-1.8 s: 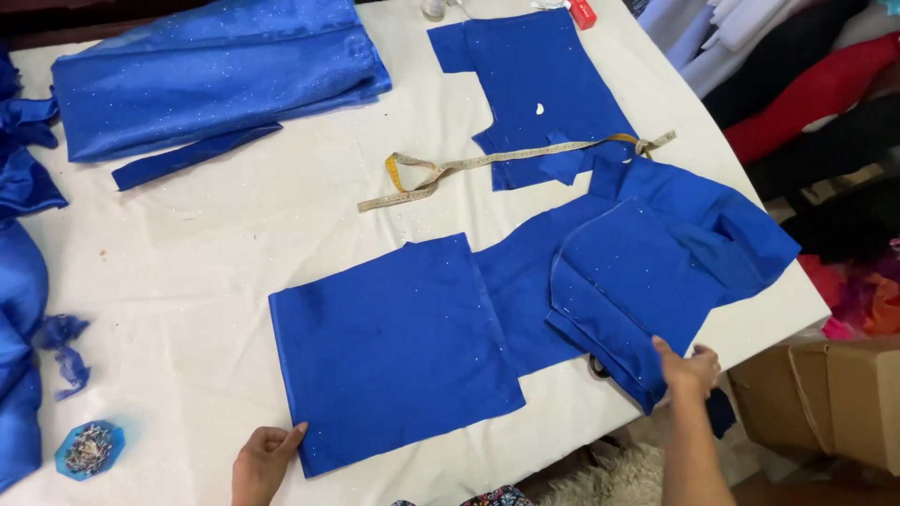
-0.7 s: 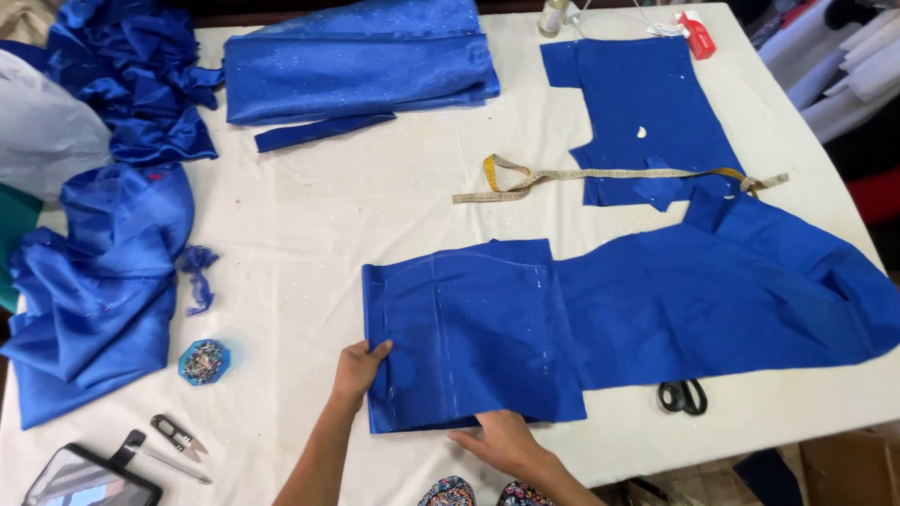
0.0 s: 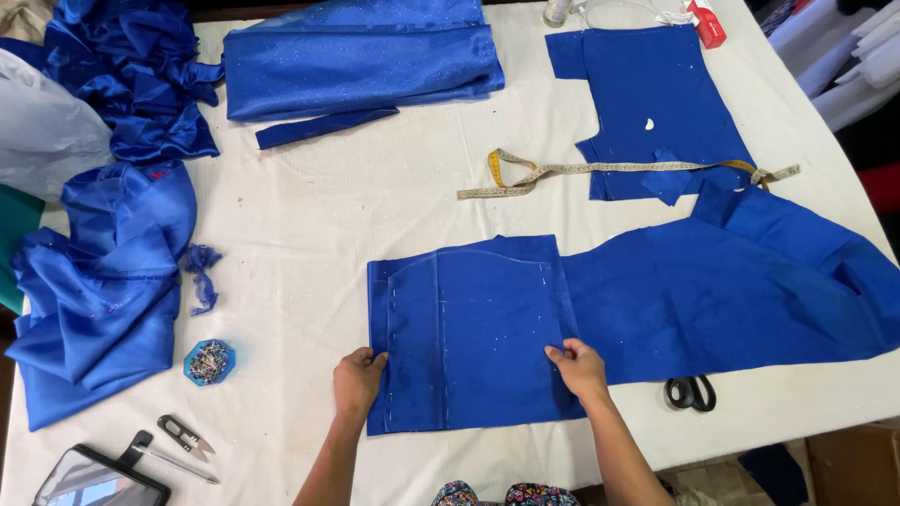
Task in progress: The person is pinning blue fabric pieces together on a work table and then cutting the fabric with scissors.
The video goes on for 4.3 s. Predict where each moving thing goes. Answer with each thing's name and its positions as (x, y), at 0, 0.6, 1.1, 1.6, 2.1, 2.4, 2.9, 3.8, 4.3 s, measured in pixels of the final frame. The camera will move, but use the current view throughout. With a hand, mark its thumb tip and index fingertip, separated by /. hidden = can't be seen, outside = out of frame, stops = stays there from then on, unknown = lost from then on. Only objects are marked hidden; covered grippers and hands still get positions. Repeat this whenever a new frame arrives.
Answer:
pinned blue fabric piece with curved edge: (471, 335) (481, 333) (481, 328) (482, 326) (481, 319) stops
left hand: (385, 353)/(381, 365) (398, 357)/(390, 356) (400, 349)/(393, 350) (400, 345)/(392, 347) (398, 338)/(393, 336) stops
right hand: (547, 347)/(559, 345) (559, 336)/(569, 335) (566, 326)/(574, 326) (566, 323)/(575, 323) (573, 321)/(576, 321) (572, 318)/(576, 320) (571, 318)/(576, 319) (563, 322)/(572, 315) (557, 310)/(567, 302)

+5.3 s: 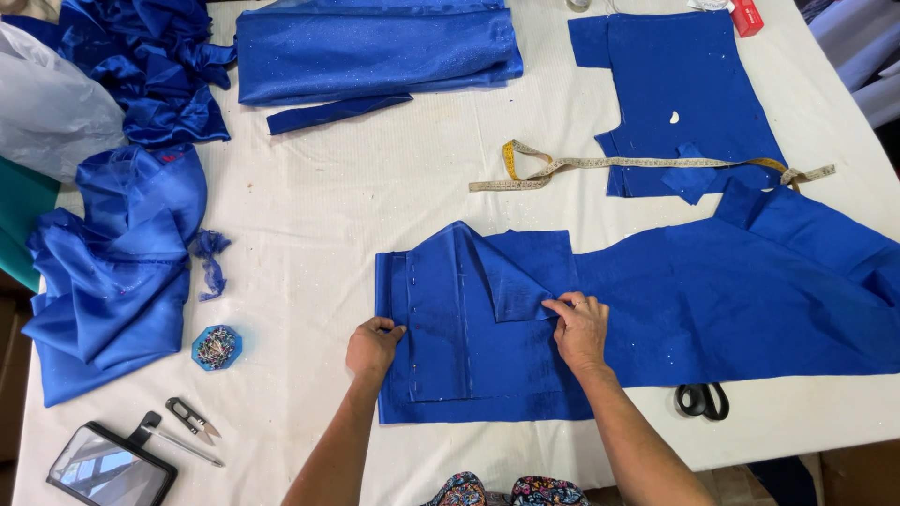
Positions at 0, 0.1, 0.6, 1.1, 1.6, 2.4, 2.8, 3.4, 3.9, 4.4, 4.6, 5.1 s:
pinned blue fabric piece with curved edge: (481, 312) (481, 312) (488, 313) (488, 312) (487, 309) (487, 311) (489, 313) (490, 312) (488, 314) (455, 325) (484, 313) (474, 334)
left hand: (403, 333)/(396, 331) (403, 333)/(396, 332) (402, 333)/(396, 331) (402, 333)/(396, 331) (402, 333)/(396, 330) (400, 334)/(395, 336) (402, 335)/(397, 336) (404, 334)/(398, 337) (478, 323)/(464, 324) (497, 312)/(483, 328) (527, 323)/(500, 346) (388, 339)/(388, 342)
right hand: (564, 317)/(546, 309) (564, 316)/(546, 308) (574, 305)/(580, 302) (571, 323)/(582, 315) (573, 322)/(583, 315) (572, 322)/(583, 313) (573, 321)/(584, 313) (574, 320)/(584, 313) (543, 317)/(554, 312) (541, 327)/(537, 325) (570, 318)/(536, 325) (540, 329)/(547, 323)

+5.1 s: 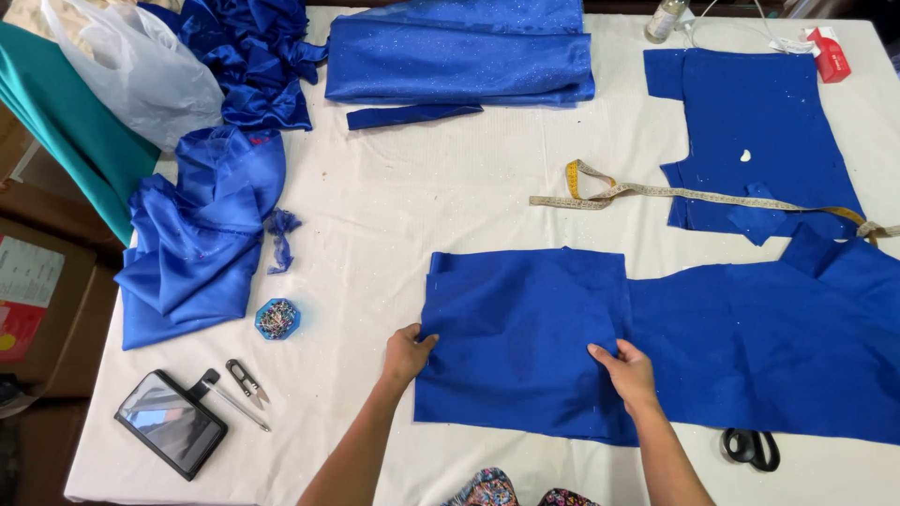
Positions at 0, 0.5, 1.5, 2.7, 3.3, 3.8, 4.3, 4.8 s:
left hand: (437, 335)/(436, 338) (437, 322)/(432, 319) (433, 338)/(427, 341) (464, 367)/(455, 288) (461, 371)/(455, 286) (462, 371)/(456, 287) (473, 366)/(466, 285) (434, 323)/(424, 311)
right hand: (588, 347)/(595, 342) (594, 341)/(606, 338) (592, 335)/(612, 331) (591, 341)/(615, 335) (609, 336)/(614, 336) (608, 351)/(617, 352) (608, 350)/(617, 350) (605, 340)/(616, 341)

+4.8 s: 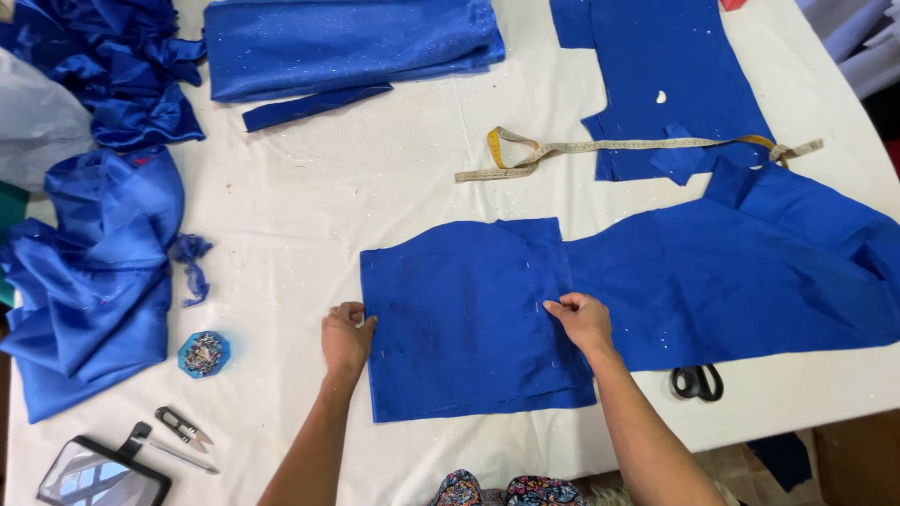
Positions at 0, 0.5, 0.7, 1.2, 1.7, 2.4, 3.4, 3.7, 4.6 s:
left hand: (375, 322)/(363, 313) (384, 315)/(375, 324) (387, 313)/(379, 323) (390, 310)/(383, 317) (393, 309)/(385, 315) (391, 310)/(385, 315) (392, 312)/(386, 315) (391, 311)/(386, 313) (392, 307)/(385, 308)
right hand: (547, 306)/(559, 305) (555, 304)/(565, 304) (560, 304)/(570, 304) (567, 302)/(574, 301) (570, 304)/(574, 302) (569, 306)/(578, 304) (569, 309)/(578, 306) (568, 311)/(577, 309) (571, 314)/(579, 313)

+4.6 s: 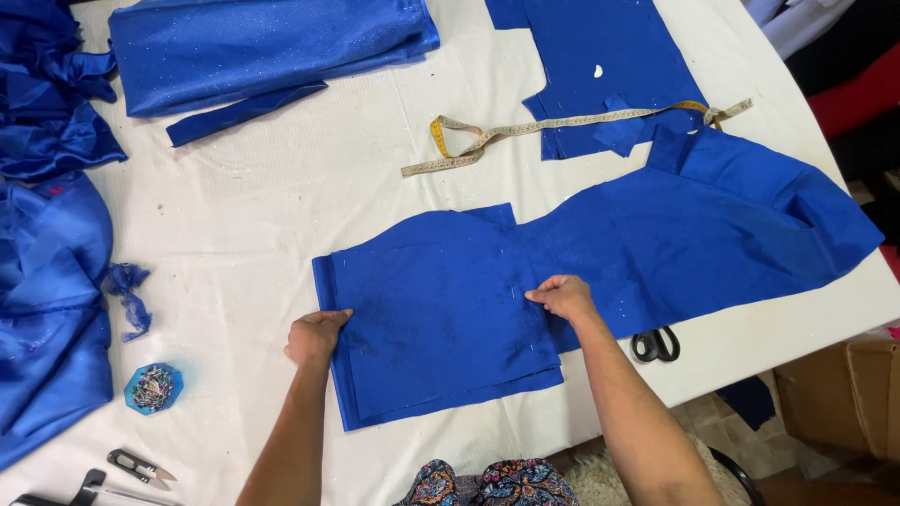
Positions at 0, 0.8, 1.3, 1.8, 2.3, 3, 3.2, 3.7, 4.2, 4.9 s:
left hand: (348, 313)/(343, 314) (347, 316)/(340, 318) (340, 321)/(327, 327) (358, 373)/(346, 382) (356, 380)/(350, 390) (357, 384)/(352, 391) stops
right hand: (530, 297)/(537, 295) (529, 339)/(535, 343) (531, 299)/(545, 292) (534, 299)/(545, 295) (529, 313)/(542, 311) (532, 315)/(543, 313) (532, 314)/(543, 311) (533, 319)/(544, 316) (547, 370)/(558, 393) (547, 375)/(550, 384)

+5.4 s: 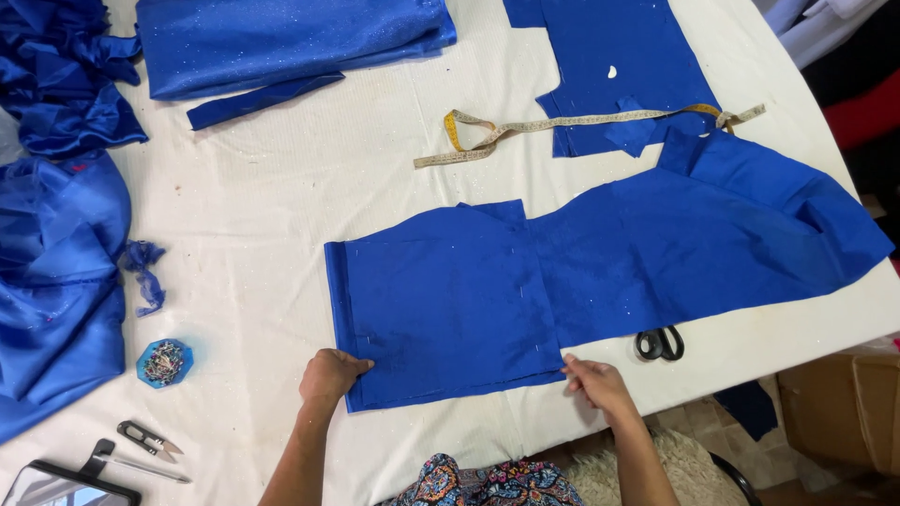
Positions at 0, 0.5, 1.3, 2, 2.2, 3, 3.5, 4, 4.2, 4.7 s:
pinned blue fabric piece with curved edge: (447, 302) (449, 303) (451, 304) (445, 303) (441, 302) (425, 299) (422, 302) (425, 305) (419, 305) (417, 304)
long blue fabric with folded end: (616, 259) (616, 259) (616, 259) (609, 261) (601, 261) (596, 259) (601, 261) (612, 264) stops
left hand: (372, 363)/(360, 371) (372, 366)/(361, 370) (359, 348)/(347, 355) (345, 337)/(329, 337) (341, 336)/(325, 335) (337, 339)/(329, 338) (335, 353)/(314, 344) (379, 300)/(331, 268) (373, 303)/(327, 271) (368, 302)/(320, 271)
right hand: (566, 359)/(562, 371) (560, 361)/(568, 365) (536, 291)/(548, 284) (516, 283)/(532, 276) (513, 281)/(527, 273) (496, 276)/(511, 267) (494, 278)/(510, 269) (496, 279)/(513, 271) (490, 281)/(505, 272) (488, 281)/(501, 274)

